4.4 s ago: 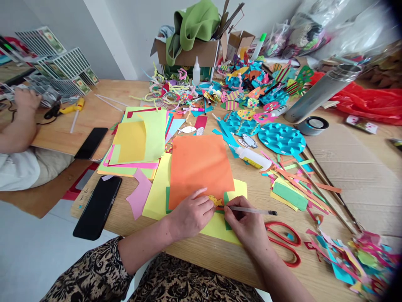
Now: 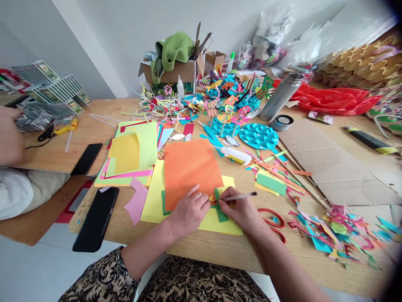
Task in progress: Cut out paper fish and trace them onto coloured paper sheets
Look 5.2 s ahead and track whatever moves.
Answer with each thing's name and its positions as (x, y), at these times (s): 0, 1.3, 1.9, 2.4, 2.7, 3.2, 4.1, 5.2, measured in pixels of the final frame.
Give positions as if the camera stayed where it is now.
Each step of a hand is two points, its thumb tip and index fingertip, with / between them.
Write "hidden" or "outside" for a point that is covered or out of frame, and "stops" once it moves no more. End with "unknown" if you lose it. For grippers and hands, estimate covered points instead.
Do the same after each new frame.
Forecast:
clear ballpoint pen: (236, 197) (238, 197) (240, 197) (252, 202) (236, 208) (213, 203) (238, 209) (264, 194)
yellow paper fish cutout: (212, 198) (212, 198) (212, 198) (212, 198) (212, 198) (208, 197) (213, 205) (225, 179)
left hand: (205, 206)/(209, 205) (207, 207)/(213, 202) (207, 207)/(213, 202) (195, 202)/(212, 195) (177, 204)/(192, 194) (173, 211)/(184, 199) (212, 211)/(206, 193) (233, 182)/(224, 169)
right hand: (220, 201)/(222, 203) (223, 201)/(224, 203) (223, 198)/(226, 201) (234, 190)/(228, 186) (220, 198)/(216, 193) (207, 201)/(197, 193) (215, 211)/(213, 198) (237, 184)/(237, 178)

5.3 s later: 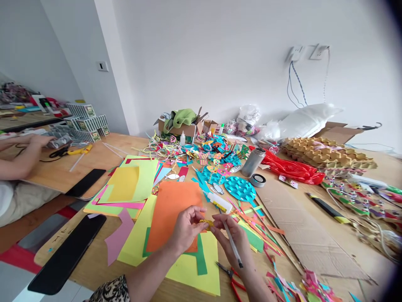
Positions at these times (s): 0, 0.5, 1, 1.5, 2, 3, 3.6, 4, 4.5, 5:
clear ballpoint pen: (231, 240) (217, 245) (217, 242) (217, 240) (215, 235) (225, 235) (238, 194) (234, 189) (237, 236) (235, 269)
yellow paper fish cutout: (208, 222) (204, 223) (203, 224) (202, 220) (197, 217) (200, 216) (222, 188) (215, 188) stops
left hand: (210, 223)/(206, 212) (204, 223)/(204, 224) (200, 220)/(202, 221) (194, 211)/(197, 207) (196, 213)/(194, 207) (198, 214)/(192, 222) (198, 213)/(197, 217) (196, 211)/(195, 215) (190, 204)/(190, 206) (177, 235)/(179, 227)
right hand: (211, 224)/(213, 220) (211, 229)/(204, 223) (212, 229)/(202, 223) (214, 228)/(203, 221) (210, 225)/(204, 216) (205, 219)/(207, 220) (228, 190)/(228, 190) (226, 186)/(227, 188) (224, 218)/(225, 218) (227, 252)/(224, 247)

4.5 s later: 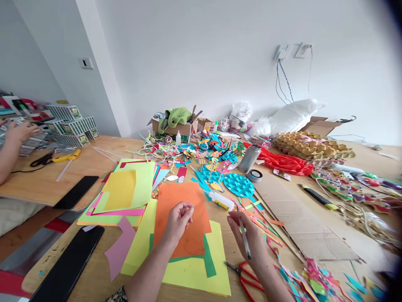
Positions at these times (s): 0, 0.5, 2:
clear ballpoint pen: (244, 234) (244, 268) (220, 188)
left hand: (194, 206)/(193, 208) (184, 240)/(185, 231) (181, 213)/(187, 206)
right hand: (230, 218)/(230, 217) (235, 251)/(232, 247) (214, 186)/(215, 182)

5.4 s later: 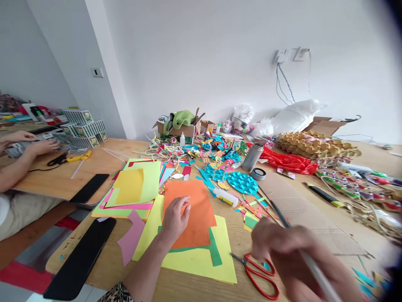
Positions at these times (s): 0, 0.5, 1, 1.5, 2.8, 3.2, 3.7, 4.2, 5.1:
clear ballpoint pen: (305, 256) (225, 243) (225, 247) (221, 249) (234, 242) (237, 226) (237, 244) stops
orange paper sheet: (188, 211) (188, 211) (188, 211) (188, 211) (188, 211) (188, 211) (188, 211) (185, 214) (178, 218)
left hand: (187, 206)/(190, 200) (188, 252)/(193, 243) (186, 255)/(190, 245) (187, 252)/(190, 242) (185, 248)/(189, 239) (185, 248)/(190, 239) (183, 247)/(189, 239) (184, 248)/(187, 244) (165, 226)/(168, 215)
right hand: (260, 264)/(256, 247) (216, 240)/(212, 236) (214, 239)/(210, 233) (214, 242)/(208, 237) (221, 229)/(220, 228) (244, 230)/(228, 223) (210, 209)/(217, 216) unknown

